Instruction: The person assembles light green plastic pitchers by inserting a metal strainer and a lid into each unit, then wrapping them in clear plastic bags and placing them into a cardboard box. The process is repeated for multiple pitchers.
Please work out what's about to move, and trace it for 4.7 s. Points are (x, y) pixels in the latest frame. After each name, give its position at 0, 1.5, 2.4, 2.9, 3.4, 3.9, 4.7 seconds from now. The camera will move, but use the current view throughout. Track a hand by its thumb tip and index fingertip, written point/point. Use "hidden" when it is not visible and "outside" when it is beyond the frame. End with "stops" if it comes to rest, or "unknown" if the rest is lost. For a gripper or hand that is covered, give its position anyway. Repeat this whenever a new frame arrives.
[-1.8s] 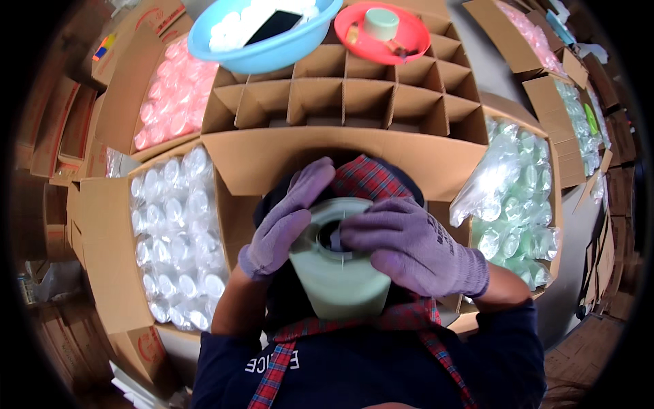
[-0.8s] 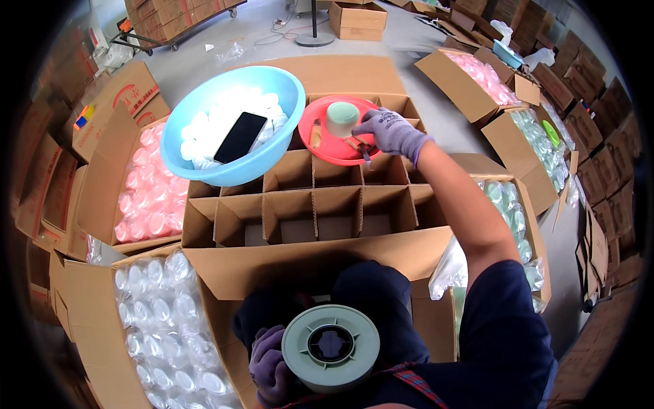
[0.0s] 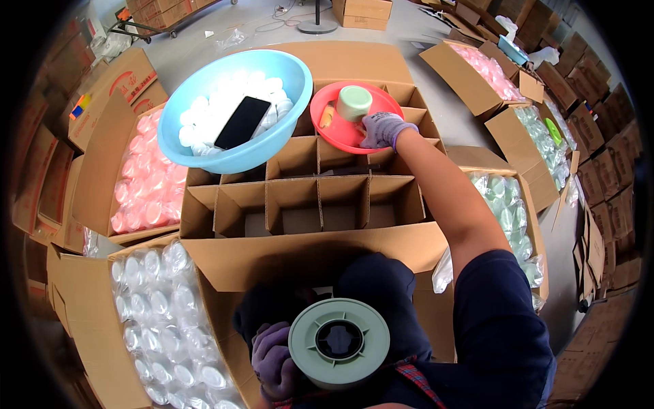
light green pitcher with gold ring: (337, 345) (360, 384) (360, 404) (361, 405) (379, 396) (373, 380) (339, 347)
small two-pronged metal tool: (364, 131) (469, 323) outside outside (415, 383) (392, 380) (365, 138)
left hand: (296, 358)/(295, 352) (322, 377)/(320, 350) (374, 380)/(355, 364) (379, 385)/(364, 364) outside/(343, 394) (352, 407)/(319, 385) (297, 389)/(297, 368)
right hand: (363, 145)/(370, 135) (470, 310)/(442, 302) outside outside (405, 393)/(416, 377) (395, 394)/(401, 372) (351, 114)/(360, 107)

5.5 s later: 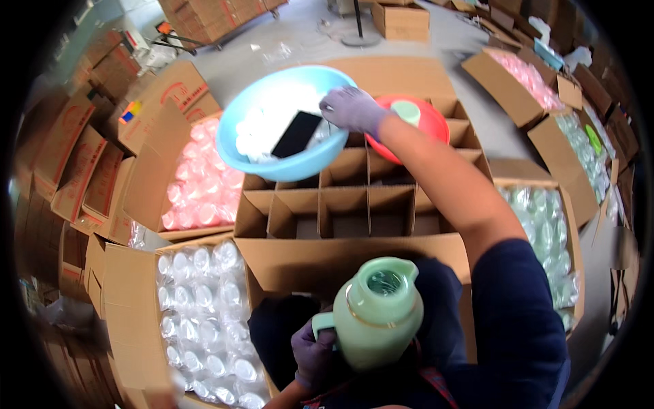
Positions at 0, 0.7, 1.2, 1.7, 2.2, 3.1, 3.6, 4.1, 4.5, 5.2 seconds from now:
light green pitcher with gold ring: (376, 317) (373, 330) (378, 328) (373, 330) (386, 328) (375, 361) (377, 372) (377, 361) (377, 369) (377, 369)
white threaded stopper: hidden hidden (403, 282) (394, 282) (406, 297) hidden hidden hidden hidden hidden
light green cup-shaped lid: (405, 113) (405, 113) (405, 113) (405, 113) (399, 98) (351, 324) (361, 321) (370, 319) (370, 326) (370, 326)
clear plastic bag: hidden hidden hidden hidden hidden hidden (541, 313) (541, 313) (529, 309) (496, 281)
left hand: (335, 333)/(337, 320) (325, 342)/(330, 338) (331, 343)/(340, 326) (328, 340)/(337, 316) (335, 340)/(341, 309) (399, 396)/(386, 386) (401, 387)/(391, 378) (363, 320)/(371, 291) (317, 301)/(324, 265) (437, 281)/(434, 214)
right hand: (328, 113)/(326, 109) (321, 140)/(319, 130) (413, 302)/(397, 269) (400, 319)/(370, 259) (394, 109)/(411, 78) (357, 349)/(363, 316) (327, 329)/(340, 309) (453, 293)/(454, 280) (533, 302)/(543, 297) (468, 128)/(447, 120)

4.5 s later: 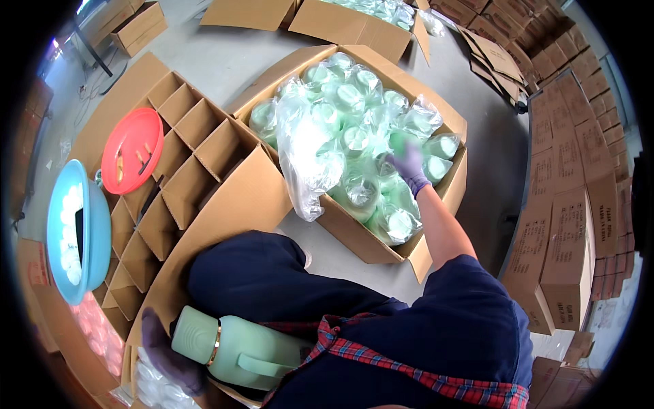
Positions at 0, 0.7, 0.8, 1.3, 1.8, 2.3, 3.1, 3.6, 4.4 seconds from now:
light green pitcher with gold ring: (245, 352) (245, 352) (245, 352) (245, 352) (245, 352) (264, 355) (421, 128) (419, 122) (419, 122)
light green cup-shaped lid: (195, 334) (195, 334) (195, 334) (195, 334) (195, 334) (201, 326) (426, 120) stops
clear plastic bag: (386, 167) (144, 273) (130, 265) (110, 268) (189, 327) (244, 350) (423, 119) stops
left hand: (160, 348)/(150, 317) (184, 273)/(137, 228) (135, 255)/(110, 229) (138, 282)/(114, 269) (228, 378)/(215, 372) (300, 391)/(293, 383) (213, 366)/(205, 353) (190, 362)/(182, 353) (198, 374)/(189, 364)
right hand: (387, 157)/(393, 144) (80, 165)/(78, 170) (81, 171)/(77, 150) (153, 241)/(144, 239) (276, 335)/(266, 321) (277, 353)/(257, 362) (398, 136)/(396, 136) (378, 145)/(381, 139) (390, 145)/(391, 146)

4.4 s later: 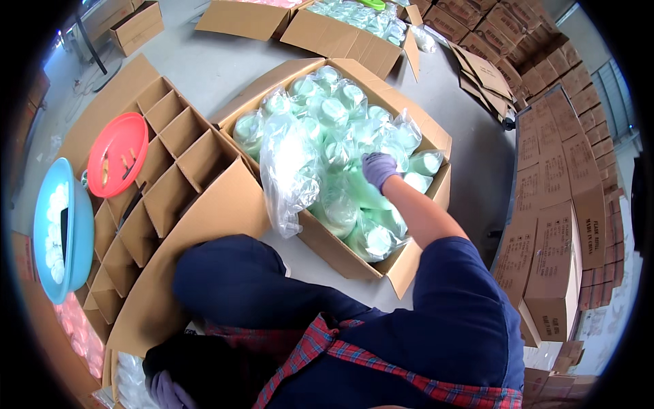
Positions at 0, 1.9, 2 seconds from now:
light green pitcher without lid: (368, 190) (199, 363) (201, 365)
left hand: (174, 383)/(166, 372) (154, 371)/(151, 361) (155, 375)/(151, 364)
right hand: (370, 161)/(372, 162) (351, 175)/(353, 166) (348, 176)/(351, 168)

